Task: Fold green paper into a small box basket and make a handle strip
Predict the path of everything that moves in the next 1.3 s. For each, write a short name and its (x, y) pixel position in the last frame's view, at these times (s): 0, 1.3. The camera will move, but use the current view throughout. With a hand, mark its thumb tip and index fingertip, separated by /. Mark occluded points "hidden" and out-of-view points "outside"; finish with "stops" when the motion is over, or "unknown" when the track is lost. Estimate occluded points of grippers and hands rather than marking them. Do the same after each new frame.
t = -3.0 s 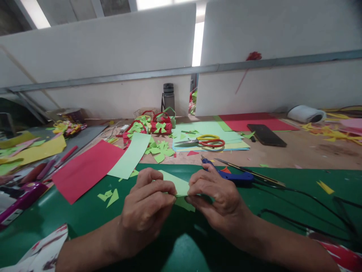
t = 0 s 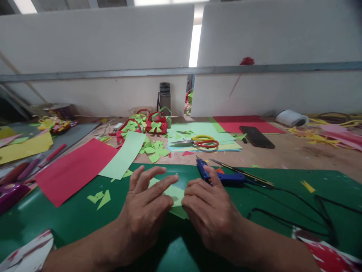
blue hot glue gun: (221, 178) (211, 177)
left hand: (167, 199)/(173, 209) (163, 200)/(166, 206)
right hand: (189, 203)/(183, 211) (221, 181)/(216, 176)

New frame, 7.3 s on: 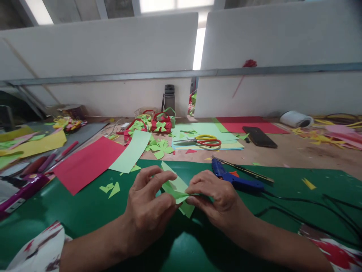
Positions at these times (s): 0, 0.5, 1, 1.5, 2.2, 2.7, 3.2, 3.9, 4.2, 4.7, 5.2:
folded green paper basket: (178, 191) (179, 192) (185, 198) (187, 192) (196, 189) (197, 190) (201, 183) (204, 182) (203, 196) (171, 194) (177, 197)
left hand: (174, 195)/(171, 207) (179, 192)/(184, 195) (179, 183)/(187, 190) (187, 166)/(193, 165) (192, 174)/(194, 178) (196, 171)/(195, 175) (197, 170)/(200, 170) (201, 168)/(205, 177) (204, 168)/(205, 179) (180, 163)/(185, 164) (191, 157)/(189, 159)
right hand: (188, 194)/(186, 198) (191, 193)/(187, 201) (190, 187)/(188, 195) (200, 167)/(200, 174) (198, 171)/(203, 180) (206, 172)/(206, 177) (209, 170)/(211, 178) (209, 176)/(203, 180) (208, 176)/(206, 183) (210, 178)/(206, 173) (194, 198)/(191, 189)

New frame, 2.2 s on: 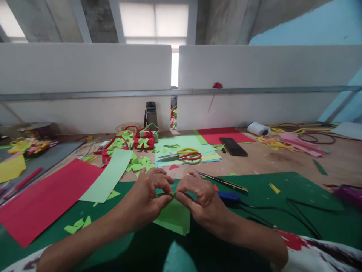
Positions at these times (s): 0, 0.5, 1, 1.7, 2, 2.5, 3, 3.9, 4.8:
folded green paper basket: (174, 214) (174, 215) (178, 207) (181, 205) (178, 223) (149, 223) (156, 225) (160, 228) (163, 231)
blue hot glue gun: (226, 196) (226, 196) (226, 196) (226, 196) (226, 196) (226, 196) (226, 196) (198, 190) (215, 189)
left hand: (171, 195)/(172, 200) (173, 193)/(173, 197) (173, 192)/(176, 192) (177, 190)/(181, 200) (178, 191)/(180, 203) (158, 185)/(164, 185) (170, 176)/(169, 178) (146, 203)/(150, 206) (144, 207)/(150, 207)
right hand: (175, 192)/(180, 202) (183, 192)/(183, 198) (185, 190)/(187, 199) (186, 196)/(181, 201) (184, 198)/(182, 206) (189, 196)/(186, 191) (173, 223)/(171, 212) (197, 204)/(192, 200) (215, 191)/(210, 180)

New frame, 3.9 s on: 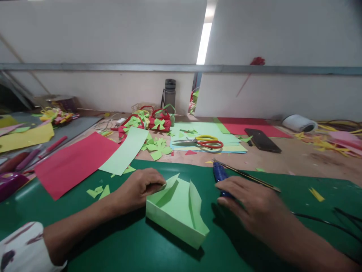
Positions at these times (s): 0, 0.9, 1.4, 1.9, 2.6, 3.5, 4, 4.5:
folded green paper basket: (177, 212) (181, 215) stops
blue hot glue gun: (223, 181) (240, 183) hidden hidden (206, 182) (204, 180) (204, 183) (202, 184)
left hand: (164, 184)/(167, 188) (161, 188)/(167, 189) (165, 198)/(169, 199) (166, 199)/(169, 198) (163, 196)/(171, 198) (167, 202)/(170, 199) (166, 200)/(170, 199) (165, 198)/(170, 199)
right hand: (222, 197)/(215, 191) (245, 186)/(237, 174) unknown

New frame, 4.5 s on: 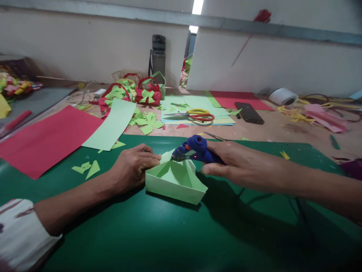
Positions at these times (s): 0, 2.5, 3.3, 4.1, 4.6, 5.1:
blue hot glue gun: (196, 150) (223, 131) (234, 159) stops
left hand: (159, 167)/(164, 168) (160, 167)/(162, 169) (158, 169)/(161, 167) (154, 178)/(167, 162) (161, 181)/(169, 162) (166, 176)/(170, 162)
right hand: (201, 162)/(209, 163) (229, 139)/(222, 112) (214, 176)/(189, 165) (191, 178)/(175, 162) (181, 169)/(174, 160) (181, 168)/(170, 158)

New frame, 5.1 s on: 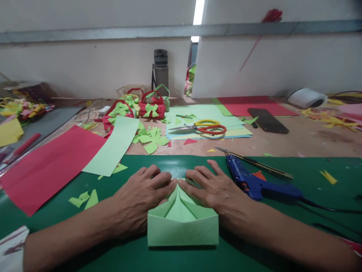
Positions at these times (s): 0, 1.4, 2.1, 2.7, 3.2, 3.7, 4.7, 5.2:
folded green paper basket: (182, 216) (182, 216) (180, 209) (176, 221) (181, 237) (181, 196) (180, 197) (196, 222)
left hand: (173, 212)/(177, 190) (172, 197)/(176, 185) (154, 179)/(158, 172) (161, 192)/(164, 188) (169, 185)/(167, 186) (164, 179)/(176, 175) (165, 180)/(162, 195) (172, 210)/(192, 244)
right hand: (191, 198)/(177, 184) (191, 194)/(176, 180) (206, 183)/(192, 172) (195, 195)/(187, 190) (200, 188)/(189, 174) (209, 178)/(202, 150) (194, 175)/(187, 173) (193, 177)/(188, 174)

